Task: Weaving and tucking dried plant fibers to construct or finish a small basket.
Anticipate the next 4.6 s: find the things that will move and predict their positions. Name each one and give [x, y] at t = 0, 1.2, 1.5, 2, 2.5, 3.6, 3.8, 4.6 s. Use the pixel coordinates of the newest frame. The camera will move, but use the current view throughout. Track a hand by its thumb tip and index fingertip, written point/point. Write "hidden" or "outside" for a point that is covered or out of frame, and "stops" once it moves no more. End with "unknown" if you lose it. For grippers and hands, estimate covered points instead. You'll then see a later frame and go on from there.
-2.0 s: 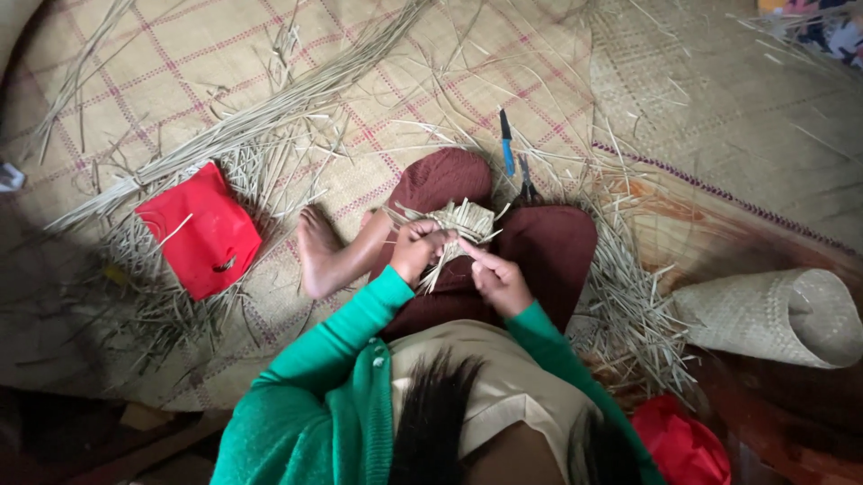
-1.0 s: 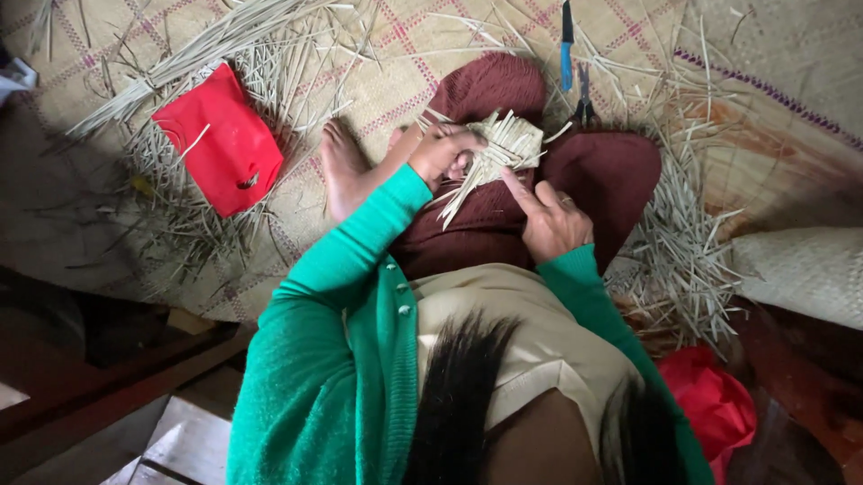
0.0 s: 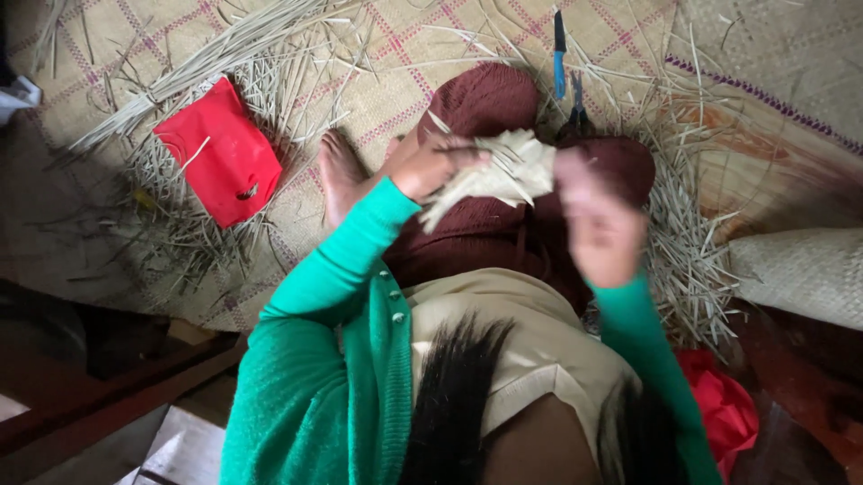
left hand: [483, 158]/[491, 155] [488, 179]/[482, 186] [483, 168]/[474, 176] [482, 170]/[480, 177] [483, 170]/[476, 174] [488, 189]/[479, 174] [490, 196]/[480, 188] [481, 161]/[485, 166]
right hand: [576, 205]/[566, 189] [524, 213]/[494, 199] [507, 205]/[488, 180] [515, 207]/[493, 188] [507, 200]/[490, 181] [514, 201]/[492, 175] [515, 203]/[492, 188] [520, 197]/[499, 174]

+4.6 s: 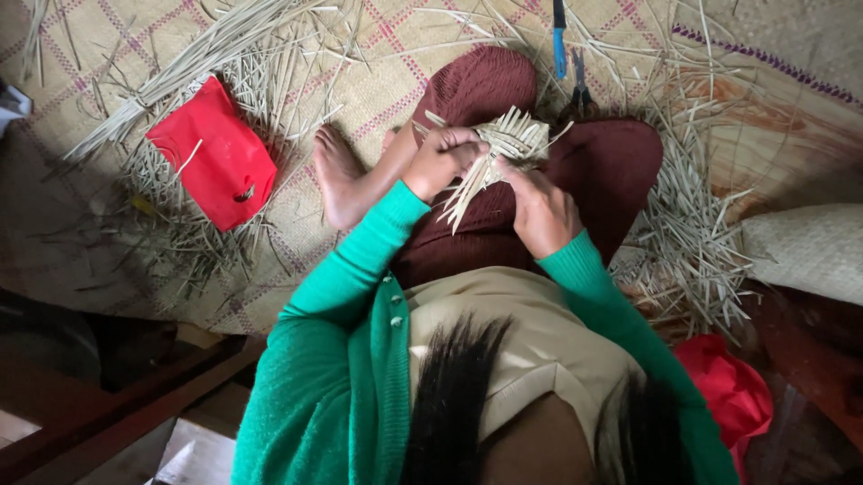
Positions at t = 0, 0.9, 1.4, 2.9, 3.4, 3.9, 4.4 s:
small woven straw basket: [510, 141] [511, 145] [518, 149] [516, 154] [515, 160] stops
left hand: [479, 151]/[483, 155] [485, 148]/[479, 156] [487, 151]/[484, 160] [487, 159]/[481, 167] [489, 168]/[483, 174] [483, 174]/[482, 173] [484, 168]/[485, 166]
right hand: [520, 188]/[497, 164] [524, 195]/[501, 169] [523, 196]/[494, 172] [524, 197]/[495, 175] [525, 198]/[498, 189] [526, 205]/[498, 194] [517, 195]/[494, 180]

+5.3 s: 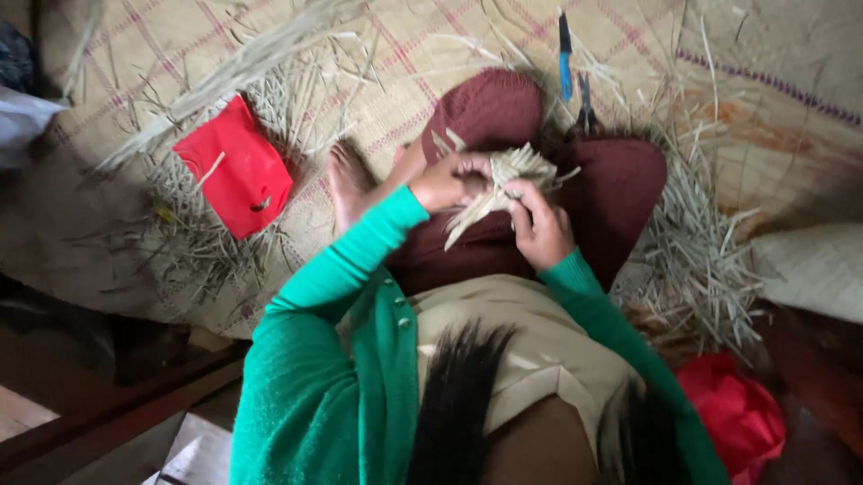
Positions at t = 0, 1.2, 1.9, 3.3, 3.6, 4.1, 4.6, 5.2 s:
left hand: [487, 188]/[491, 186] [499, 161]/[511, 164] [501, 183]/[503, 179] [487, 177]/[488, 169] [489, 177]/[489, 167] [504, 177]/[491, 174] [491, 181]/[492, 172] [500, 176]/[489, 177]
right hand: [513, 205]/[502, 189] [512, 213]/[502, 187] [516, 213]/[507, 189] [517, 209]/[505, 184] [517, 208]/[506, 183] [516, 209]/[504, 185] [519, 214]/[504, 193] [529, 215]/[503, 186]

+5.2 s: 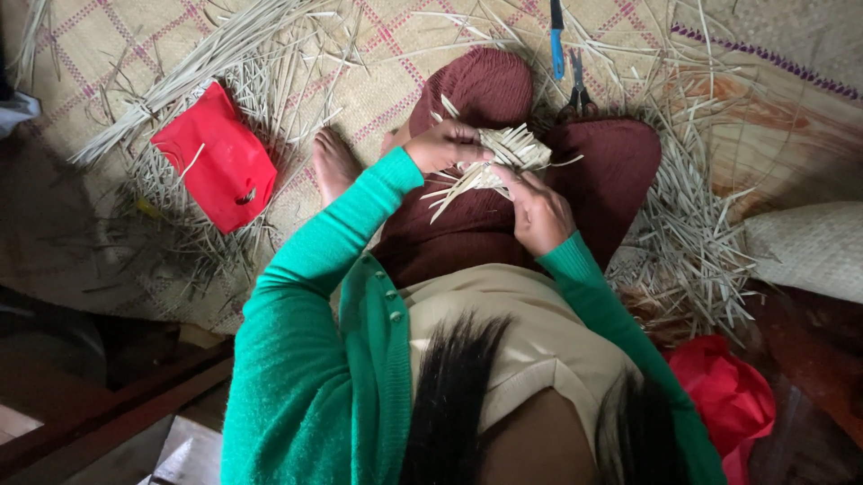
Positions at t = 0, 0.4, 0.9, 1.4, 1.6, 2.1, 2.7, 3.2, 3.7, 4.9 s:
small woven straw basket: [510, 152] [511, 152] [513, 155] [493, 143] [509, 157] [499, 159] [483, 182] [490, 169] [493, 161] [527, 116]
left hand: [488, 160]/[476, 161] [491, 156]/[481, 157] [491, 151]/[484, 149] [451, 140]/[469, 132] [484, 141]/[486, 131] [492, 143]/[495, 144] [482, 145]/[488, 152] [463, 175]/[482, 152] [485, 185]/[485, 165] [496, 157]/[489, 154]
right hand: [519, 199]/[491, 169] [522, 207]/[494, 170] [524, 212]/[498, 174] [550, 234]/[517, 201] [535, 209]/[539, 191] [500, 175]/[496, 178] [489, 172]/[500, 170] [498, 182]/[503, 168] [491, 179]/[497, 173] [554, 179]/[537, 157]

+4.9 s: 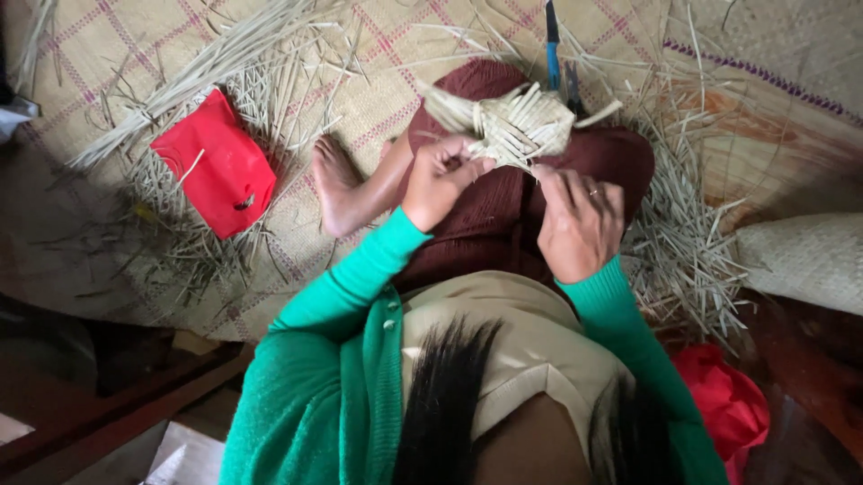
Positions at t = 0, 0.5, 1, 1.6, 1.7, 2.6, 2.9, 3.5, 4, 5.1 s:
thin dark weaving tool: hidden [547, 172] [541, 195] [549, 192] [553, 185] [561, 181] [608, 166] [559, 175] [566, 175] [554, 179]
left hand: [492, 165]/[486, 162] [507, 178]/[496, 178] [504, 183]/[486, 191] [497, 158]/[498, 168] [500, 158]/[500, 165] [505, 156]/[499, 172] [494, 160]/[487, 176] [504, 172]/[507, 172] [498, 173]/[503, 167] [525, 169]/[515, 185]
right hand: [549, 186]/[532, 165] [507, 169]/[516, 164] [506, 173]/[507, 177] [520, 166]/[522, 172] [516, 169]/[526, 174] [528, 171]/[529, 173] [574, 154]/[574, 151] [529, 173]/[530, 175] [539, 165]/[539, 173] [524, 171]/[531, 175]

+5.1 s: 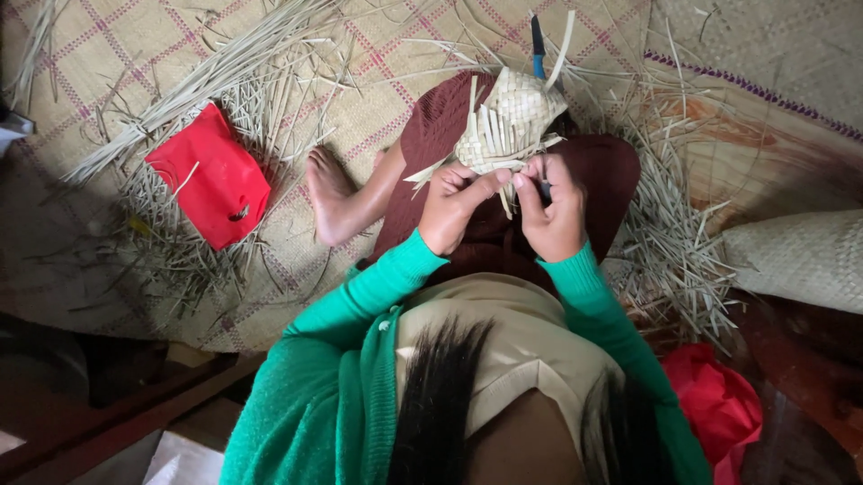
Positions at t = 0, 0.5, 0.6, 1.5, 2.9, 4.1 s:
small woven straw basket: [510, 121] [502, 124] [499, 124] [520, 159] [480, 161] [485, 158]
thin dark weaving tool: [545, 181] [562, 174] [573, 168] [552, 218] hidden hidden
left hand: [516, 171]/[506, 186] [495, 173]/[491, 190] [491, 173]/[488, 187] [485, 161]/[493, 165] [463, 169]/[467, 163] [467, 159]/[466, 150]
right hand: [516, 173]/[522, 177] [545, 160]/[541, 165] [556, 156]/[553, 161] [544, 172]/[551, 126] [491, 192]/[468, 169] [489, 188]/[471, 172]

